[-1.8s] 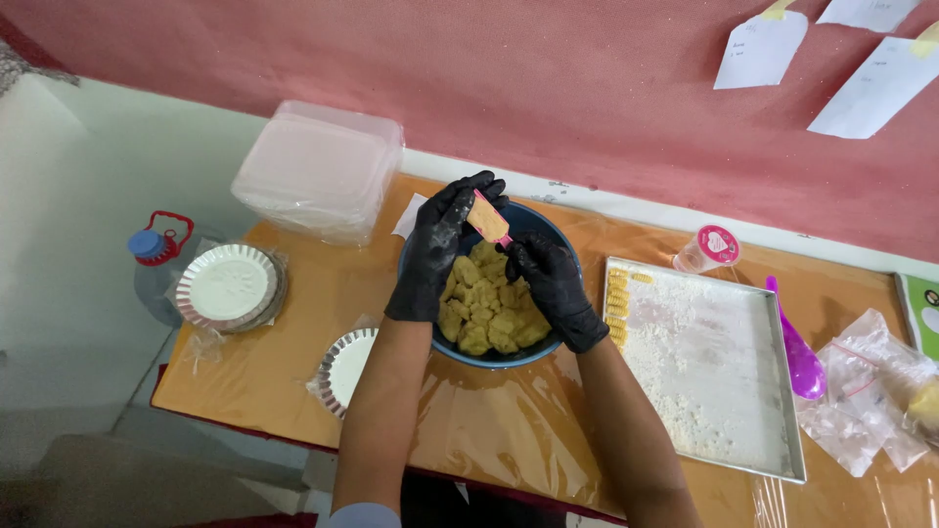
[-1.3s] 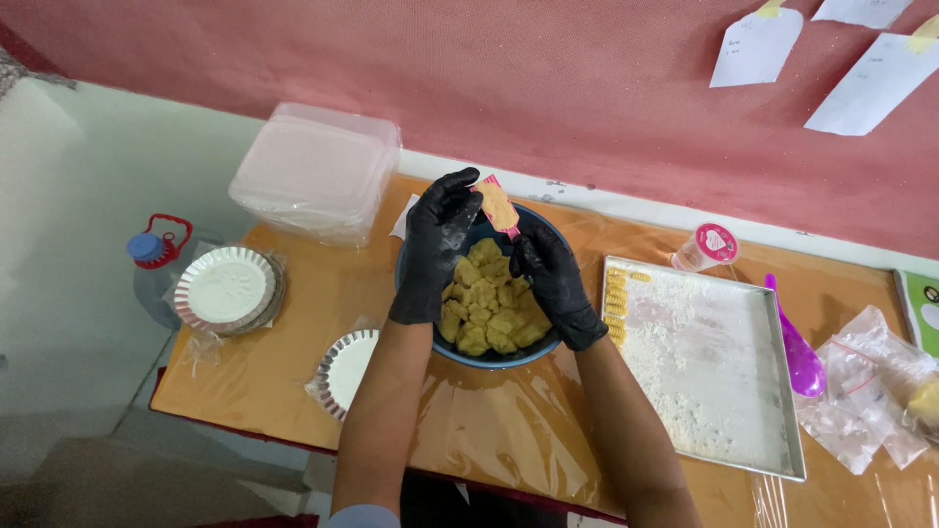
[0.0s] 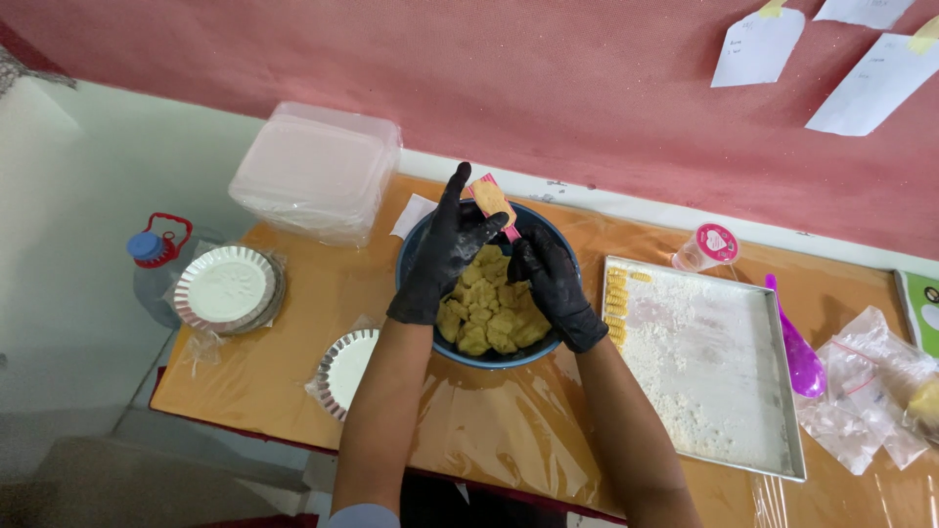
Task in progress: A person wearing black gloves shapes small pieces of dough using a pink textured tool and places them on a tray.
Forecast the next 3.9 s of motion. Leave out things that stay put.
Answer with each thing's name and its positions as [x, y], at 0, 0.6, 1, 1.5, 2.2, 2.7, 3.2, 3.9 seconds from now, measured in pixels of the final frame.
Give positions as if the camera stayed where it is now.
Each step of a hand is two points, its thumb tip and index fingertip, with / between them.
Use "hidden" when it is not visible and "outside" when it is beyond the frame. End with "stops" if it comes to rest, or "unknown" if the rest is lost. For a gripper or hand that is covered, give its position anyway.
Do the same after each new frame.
left hand: [510, 219]/[471, 169] [513, 216]/[502, 215] [507, 222]/[496, 220] [507, 222]/[498, 220] [506, 227]/[493, 219] [515, 223]/[468, 155] [513, 225]/[470, 155] [504, 215]/[462, 159]

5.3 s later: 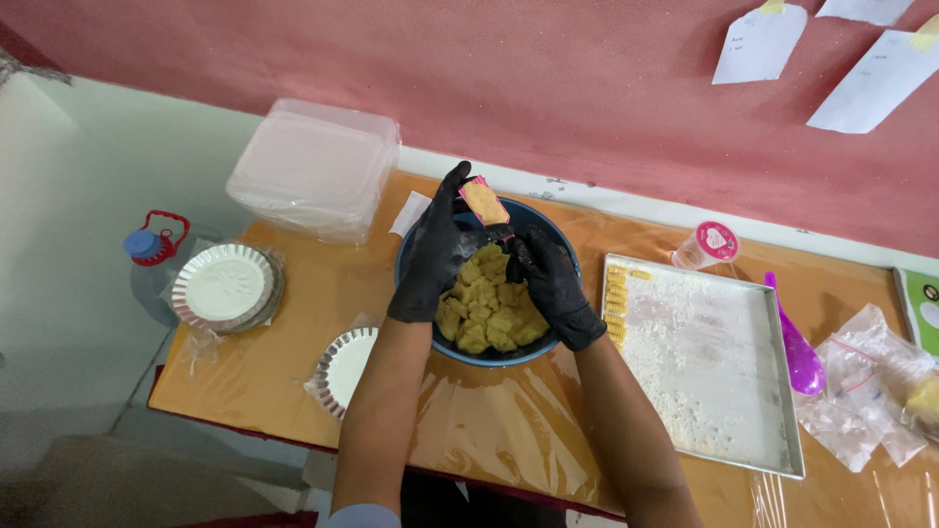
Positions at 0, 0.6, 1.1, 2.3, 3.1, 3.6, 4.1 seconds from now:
pink ridged shaping tool: [486, 205] [483, 207] [481, 207] [496, 196] [522, 237] stops
small yellow dough piece: [484, 202] [477, 199] [474, 199] [496, 178] [537, 239] [543, 240] [542, 233]
left hand: [507, 225]/[460, 160] [500, 215]/[458, 165] [500, 212]/[457, 165] [504, 217]/[497, 202] [501, 249]/[503, 227] stops
right hand: [516, 241]/[507, 244] [514, 243]/[505, 246] [512, 243]/[504, 247] [485, 265]/[485, 245] [510, 261]/[528, 211] [520, 252]/[531, 222] [530, 246]/[537, 217]

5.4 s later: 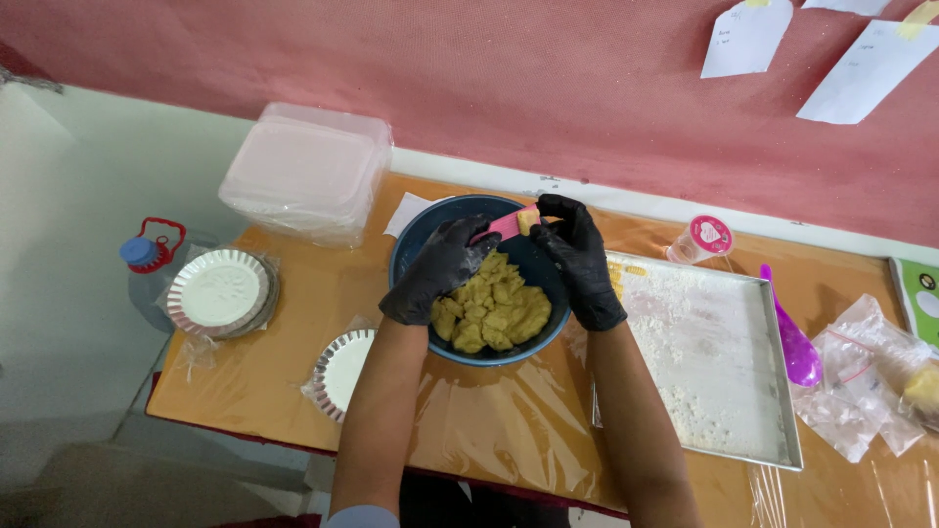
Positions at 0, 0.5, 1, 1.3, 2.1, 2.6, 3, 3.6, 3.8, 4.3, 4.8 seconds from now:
pink ridged shaping tool: [511, 224] [512, 236] [510, 233] [511, 232] [510, 228] [510, 224] [505, 214] [506, 216] [506, 217] [506, 216] [497, 202]
small yellow dough piece: [527, 221] [533, 232] [533, 233] [534, 226] [542, 221] [551, 210] [651, 231] [633, 278] stops
left hand: [499, 239]/[491, 219] [498, 251]/[488, 227] [497, 250]/[485, 224] [497, 248]/[483, 222] [496, 244]/[482, 219] [496, 241]/[484, 219] [494, 231]/[479, 213] [498, 235]/[482, 217] [496, 235]/[481, 217] [498, 232]/[483, 215] [489, 221]/[479, 200]
right hand: [528, 229]/[544, 195] [515, 246]/[526, 214] [535, 234]/[540, 208] [523, 241]/[536, 211] [547, 224]/[553, 207] [550, 220]/[557, 204] [647, 243]/[664, 215] [636, 291]/[635, 280] [633, 286]/[632, 276] [639, 282]/[637, 278] [564, 268]/[559, 256]

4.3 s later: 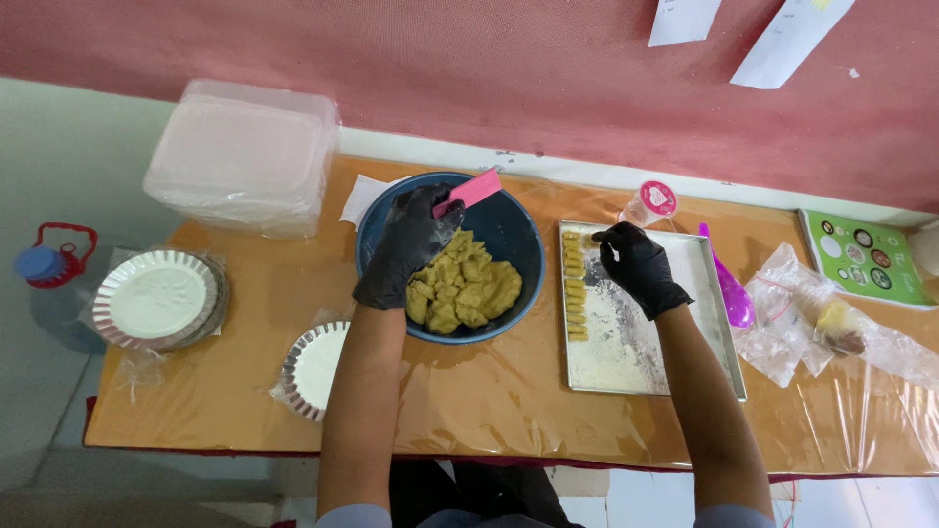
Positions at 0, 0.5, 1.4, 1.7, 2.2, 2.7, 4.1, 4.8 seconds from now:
pink ridged shaping tool: [474, 189] [465, 175] [453, 163] [455, 165] [456, 167] [457, 164] [475, 189] [476, 182]
left hand: [467, 206]/[451, 190] [458, 195]/[446, 175] [445, 184]/[433, 164] [447, 186]/[435, 166] [451, 188]/[438, 170] [452, 187]/[440, 164] [472, 201]/[469, 183] [473, 195]/[471, 188]
right hand: [601, 246]/[599, 242] [538, 237]/[533, 225] [457, 256]/[463, 239] [454, 265]/[462, 246] [457, 265]/[456, 250] [472, 209]/[477, 191] [467, 204]/[479, 179] [498, 205]/[519, 163]

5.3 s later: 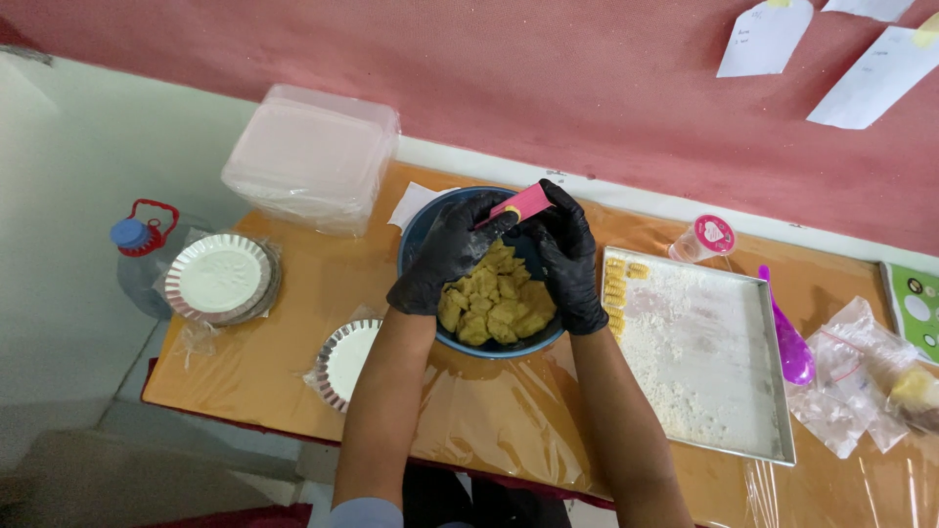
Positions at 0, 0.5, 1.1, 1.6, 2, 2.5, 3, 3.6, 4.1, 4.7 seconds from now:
pink ridged shaping tool: [522, 204] [522, 200] [524, 208] [528, 211] [524, 213] [529, 211] [534, 219] [531, 216] [536, 225] [534, 226]
small yellow dough piece: [512, 213] [513, 209] [516, 217] [522, 220] [522, 220] [521, 220] [526, 223] [528, 223] [539, 228] [534, 230]
left hand: [515, 214]/[516, 206] [515, 211]/[515, 202] [513, 232]/[521, 203] [524, 219]/[522, 218] [521, 210]/[518, 232] [497, 239]/[508, 195] [530, 242]/[532, 212] [498, 254]/[522, 202] [519, 250]/[522, 214] [525, 246]/[528, 215]
right hand: [538, 228]/[558, 183] [513, 230]/[547, 180] [517, 228]/[527, 205] [510, 225]/[524, 219] [515, 224]/[521, 226] [537, 220]/[537, 213] [525, 219]/[531, 219] [535, 213]/[527, 220] [515, 218]/[527, 209] [521, 224]/[528, 233]

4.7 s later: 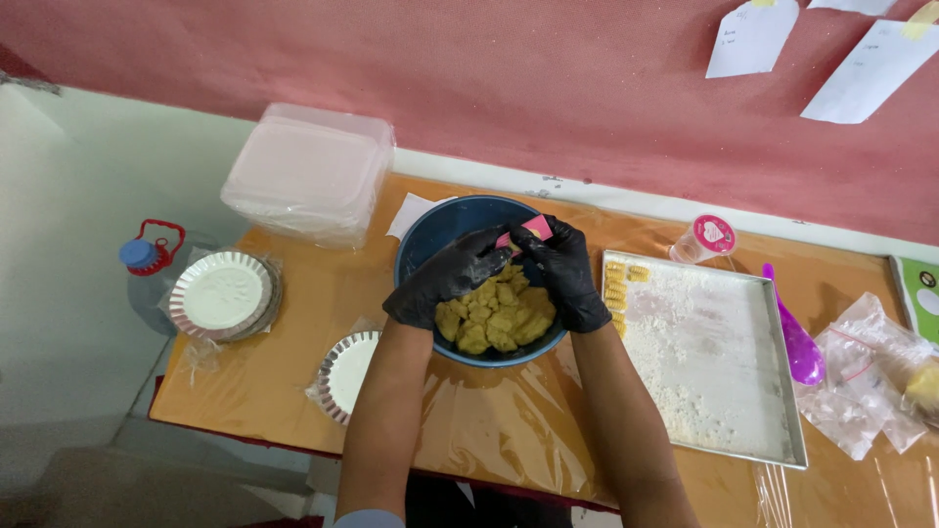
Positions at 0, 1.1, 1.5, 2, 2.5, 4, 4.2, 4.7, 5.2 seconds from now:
left hand: [518, 252]/[521, 221] [522, 257]/[523, 230] [517, 255]/[519, 224] [514, 269]/[515, 226] [507, 272]/[517, 219] [500, 253]/[512, 244] [514, 256]/[528, 242] [511, 263]/[526, 220] [493, 264]/[507, 234]
right hand: [513, 230]/[520, 240] [521, 219]/[516, 229] [520, 215]/[524, 227] [510, 225]/[522, 233] [512, 216]/[506, 232] [514, 226]/[516, 261] [508, 230]/[510, 258] [504, 236]/[503, 239] [505, 218]/[510, 249]

